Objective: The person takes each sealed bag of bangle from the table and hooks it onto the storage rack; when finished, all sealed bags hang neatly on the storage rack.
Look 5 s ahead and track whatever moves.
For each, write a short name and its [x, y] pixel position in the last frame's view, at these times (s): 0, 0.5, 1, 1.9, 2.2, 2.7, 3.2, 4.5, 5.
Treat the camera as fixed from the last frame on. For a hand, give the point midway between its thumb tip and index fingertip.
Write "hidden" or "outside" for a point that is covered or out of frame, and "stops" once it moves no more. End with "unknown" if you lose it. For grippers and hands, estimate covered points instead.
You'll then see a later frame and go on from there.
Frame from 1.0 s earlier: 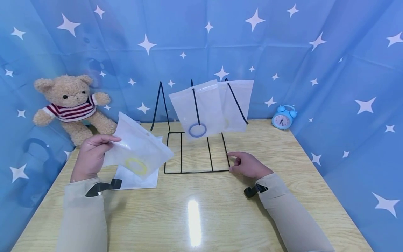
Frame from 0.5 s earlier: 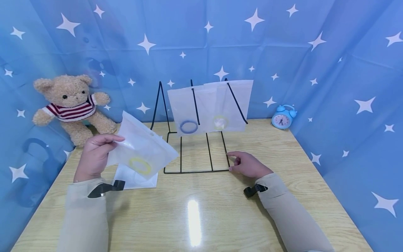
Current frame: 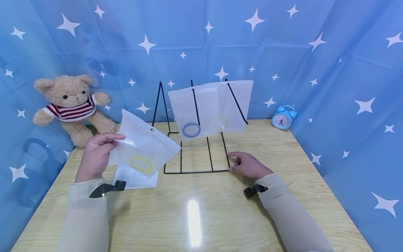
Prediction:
sealed bag with yellow bangle: [143, 146] [144, 141] [150, 133] [160, 117] stops
sealed bag with white bangle: [135, 178] [135, 178] [135, 178] [135, 178] [135, 178] [135, 178] [141, 164] [139, 159] [132, 151]
left hand: [125, 139] [127, 137] [133, 134] [135, 133] [134, 144] [135, 155] [135, 159] [131, 151] [121, 144]

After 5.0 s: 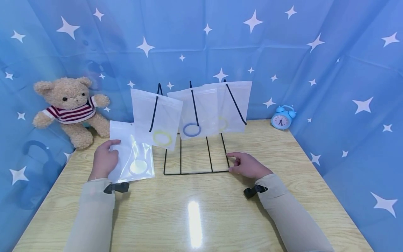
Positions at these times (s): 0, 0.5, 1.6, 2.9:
sealed bag with white bangle: [132, 152] [119, 141] [113, 140] hidden
left hand: [121, 146] [106, 140] [100, 142] unknown

